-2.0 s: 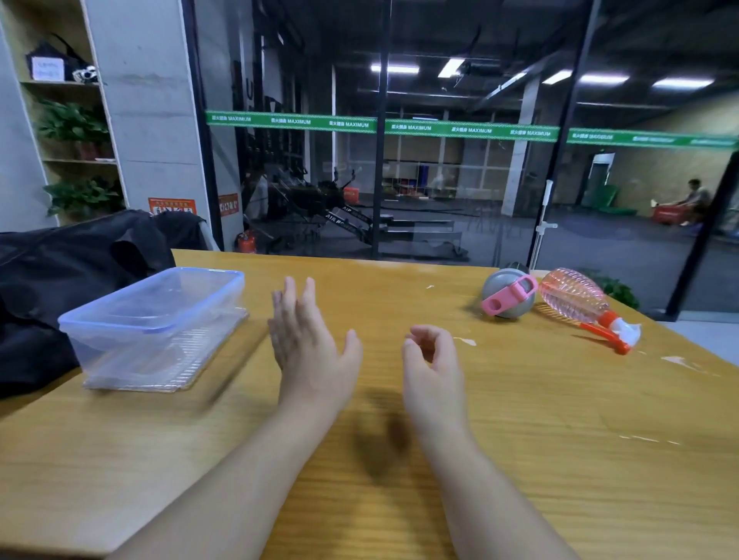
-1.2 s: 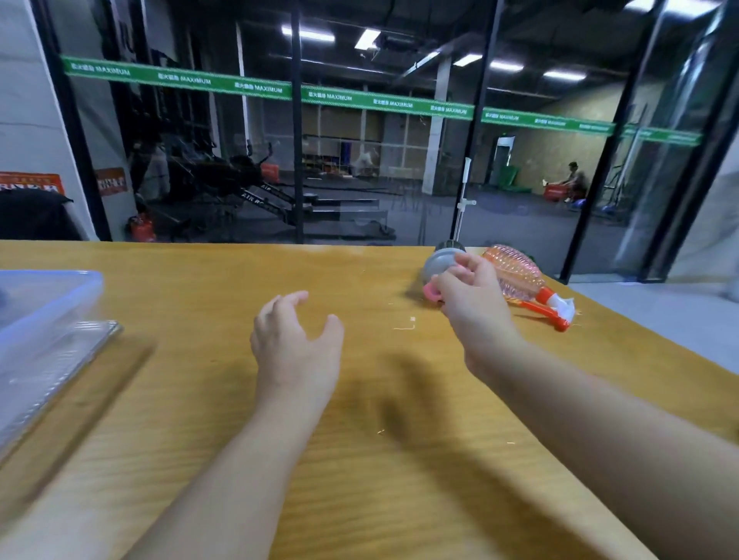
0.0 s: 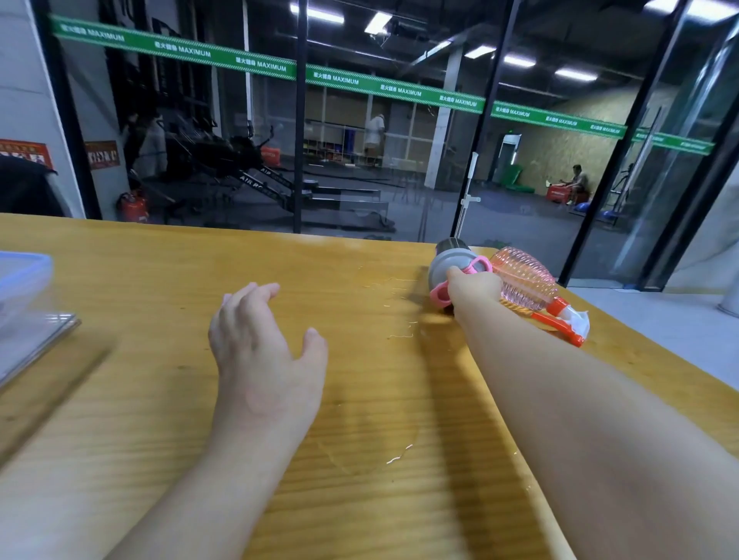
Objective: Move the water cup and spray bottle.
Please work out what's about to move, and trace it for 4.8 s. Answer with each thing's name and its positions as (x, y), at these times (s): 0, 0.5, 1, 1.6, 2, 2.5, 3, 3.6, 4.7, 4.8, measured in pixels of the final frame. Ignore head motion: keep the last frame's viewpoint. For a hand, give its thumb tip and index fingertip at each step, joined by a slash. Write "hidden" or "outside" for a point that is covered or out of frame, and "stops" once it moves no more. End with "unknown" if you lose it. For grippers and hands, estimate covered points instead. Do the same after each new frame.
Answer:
shaker cup with grey and pink lid: (454, 263) (432, 232) (277, 204) (144, 215) (56, 193) (0, 193) (1, 186) stops
pink ribbed spray bottle: (535, 288) (535, 288) (535, 288) (535, 288) (535, 288) (535, 288) (535, 288) (519, 276) (522, 286) (516, 285)
left hand: (304, 325)/(270, 280) (303, 319)/(261, 271) (275, 318)/(198, 265) (148, 296)/(61, 210) (113, 328)/(39, 263) (127, 321)/(46, 263) (201, 321)/(134, 245) (246, 347)/(245, 292) (243, 350)/(253, 292) (246, 351)/(253, 293)
right hand: (454, 272)/(475, 279) (452, 253)/(456, 258) (353, 226)/(343, 225) (240, 171)/(232, 182) (106, 125)/(100, 123) (12, 127)/(56, 102) (272, 216)/(301, 184) (495, 264)/(523, 244) (546, 313)/(558, 303) (545, 312)/(554, 294)

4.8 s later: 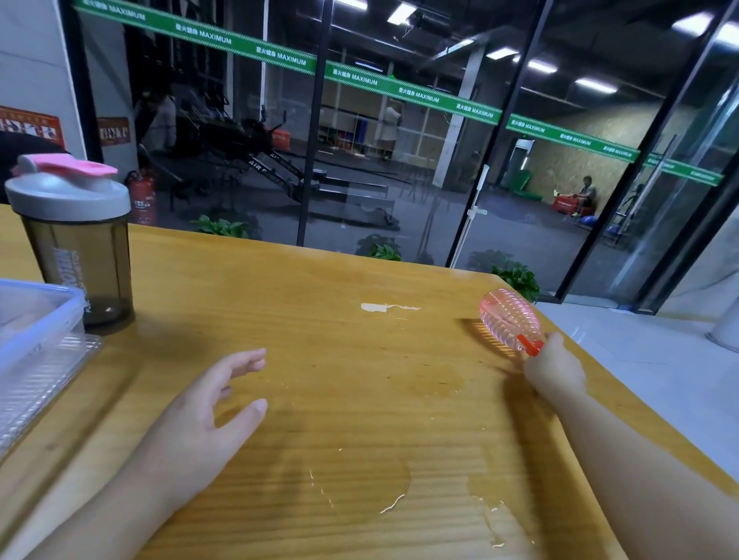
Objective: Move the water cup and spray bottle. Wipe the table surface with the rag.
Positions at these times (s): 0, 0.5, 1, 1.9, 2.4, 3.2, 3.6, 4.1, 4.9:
pink ribbed spray bottle: (513, 322) (407, 275) (230, 278) (157, 281) (134, 282) stops
left hand: (266, 411)/(273, 349) (252, 389)/(255, 353) (213, 367)/(216, 338) (133, 357)/(120, 330) (153, 359)/(141, 329) (355, 470)/(379, 469) (416, 543)/(431, 534) outside outside/(489, 481)
right hand: (536, 360)/(547, 342) (460, 313)/(443, 284) (308, 278)/(284, 259) (178, 279)/(199, 268) (173, 291)/(181, 265) (440, 369)/(436, 361) (671, 538)/(660, 510) outside (495, 524)/(469, 480)

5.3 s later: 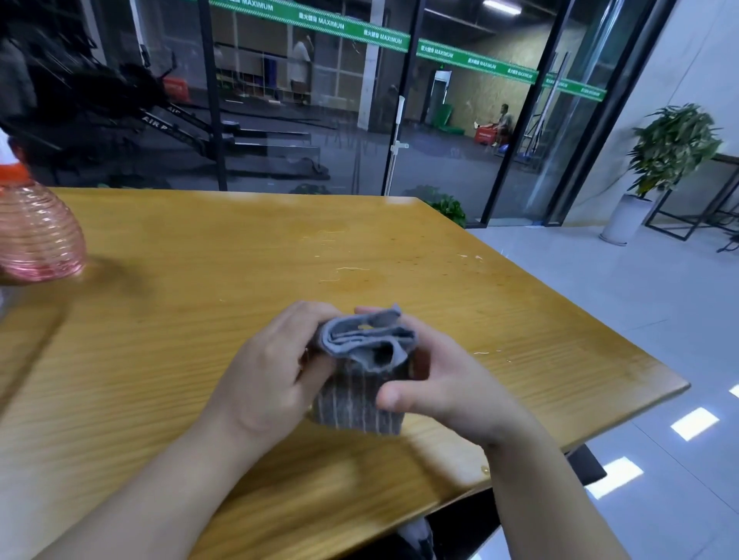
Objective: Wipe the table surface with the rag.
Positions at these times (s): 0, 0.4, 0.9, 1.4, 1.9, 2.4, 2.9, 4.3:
grey striped rag: (364, 372) (468, 365) (430, 426) (320, 366) (269, 342) (286, 312) (269, 310) (356, 228)
left hand: (339, 347)/(352, 324) (308, 326)/(321, 304) (291, 316)/(303, 306) (309, 321)/(328, 292) (268, 293)/(278, 293) (270, 305)/(246, 257) (259, 304)/(263, 283) (157, 305)/(169, 282)
right hand: (358, 392)/(347, 322) (452, 358)/(463, 347) (422, 399)/(411, 385) (334, 340)/(335, 335) (288, 328)/(308, 331) (328, 263)/(309, 278) (298, 277)/(288, 274) (354, 221)/(355, 243)

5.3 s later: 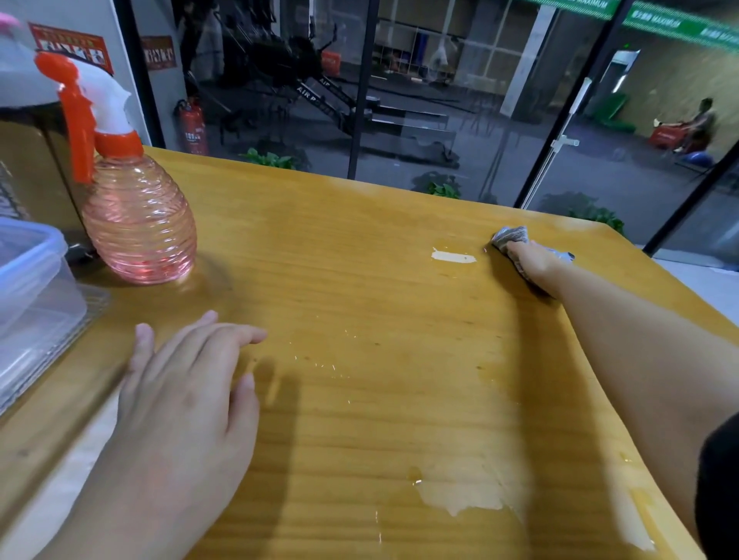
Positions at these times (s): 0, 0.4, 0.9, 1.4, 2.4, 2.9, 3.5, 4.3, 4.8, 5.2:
grey striped rag: (522, 251) (496, 248) (459, 245) (436, 247) (384, 239) (462, 248) (367, 259) (357, 361) (347, 303) (270, 365)
left hand: (244, 376)/(268, 340) (246, 379)/(270, 339) (247, 379)/(268, 334) (248, 380)/(252, 328) (251, 376)/(243, 324) (253, 367)/(247, 318) (220, 335)/(207, 291) (194, 328)/(176, 290) (212, 319)/(196, 284) (180, 314)/(172, 276)
right hand: (510, 242)/(515, 248) (476, 241)/(480, 240) (436, 242)/(445, 234) (411, 246)/(421, 237) (400, 210)/(383, 227) (428, 243)/(437, 244) (341, 269)/(354, 245) (353, 301)/(337, 329) (299, 322)/(318, 293) (231, 407)/(230, 347)

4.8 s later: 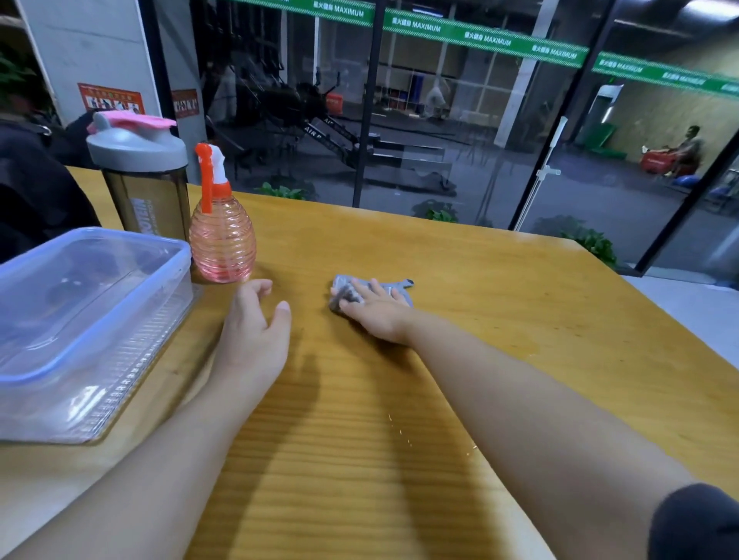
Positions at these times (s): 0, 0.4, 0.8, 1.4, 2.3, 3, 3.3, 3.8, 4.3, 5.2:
grey striped rag: (364, 294) (316, 328) (308, 381) (364, 410) (518, 413) (530, 457) (588, 470) (594, 385) (520, 318) (537, 305)
left hand: (280, 298)/(267, 277) (266, 291)/(259, 269) (259, 286)/(251, 266) (292, 303)/(283, 284) (363, 350)/(354, 318) (487, 356)/(483, 317) (494, 389)/(488, 355) (428, 355)/(426, 323) (392, 340)/(386, 306) (374, 323)/(369, 297)
right hand: (332, 304)/(342, 290) (295, 351)/(288, 319) (233, 427)/(250, 363) (288, 441)/(313, 380) (463, 422)/(456, 379) (478, 488)/(464, 423) (527, 486)/(522, 425) (541, 348)/(554, 343) (479, 309)/(480, 304) (504, 299)/(510, 289)

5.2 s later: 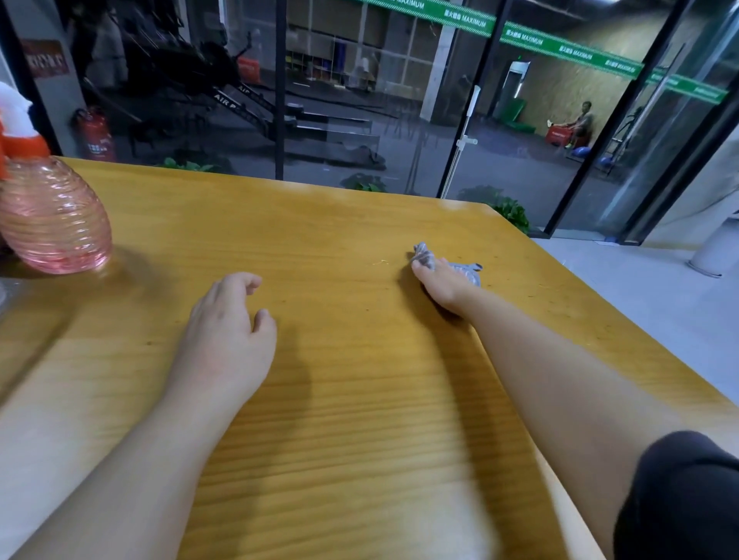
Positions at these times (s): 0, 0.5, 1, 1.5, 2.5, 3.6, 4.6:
grey striped rag: (447, 268) (365, 252) (328, 323) (469, 260) (390, 255) (344, 425) (650, 417)
left hand: (260, 304)/(255, 274) (245, 301)/(242, 273) (240, 293)/(239, 268) (266, 301)/(262, 280) (257, 310)/(271, 283) (310, 313)/(321, 340) (440, 393)/(360, 420)
right hand: (414, 265)/(422, 255) (332, 261)/(333, 244) (302, 358)/(282, 329) (496, 208)/(459, 226) (354, 261)/(369, 244) (322, 461)/(294, 420) (596, 392)/(586, 372)

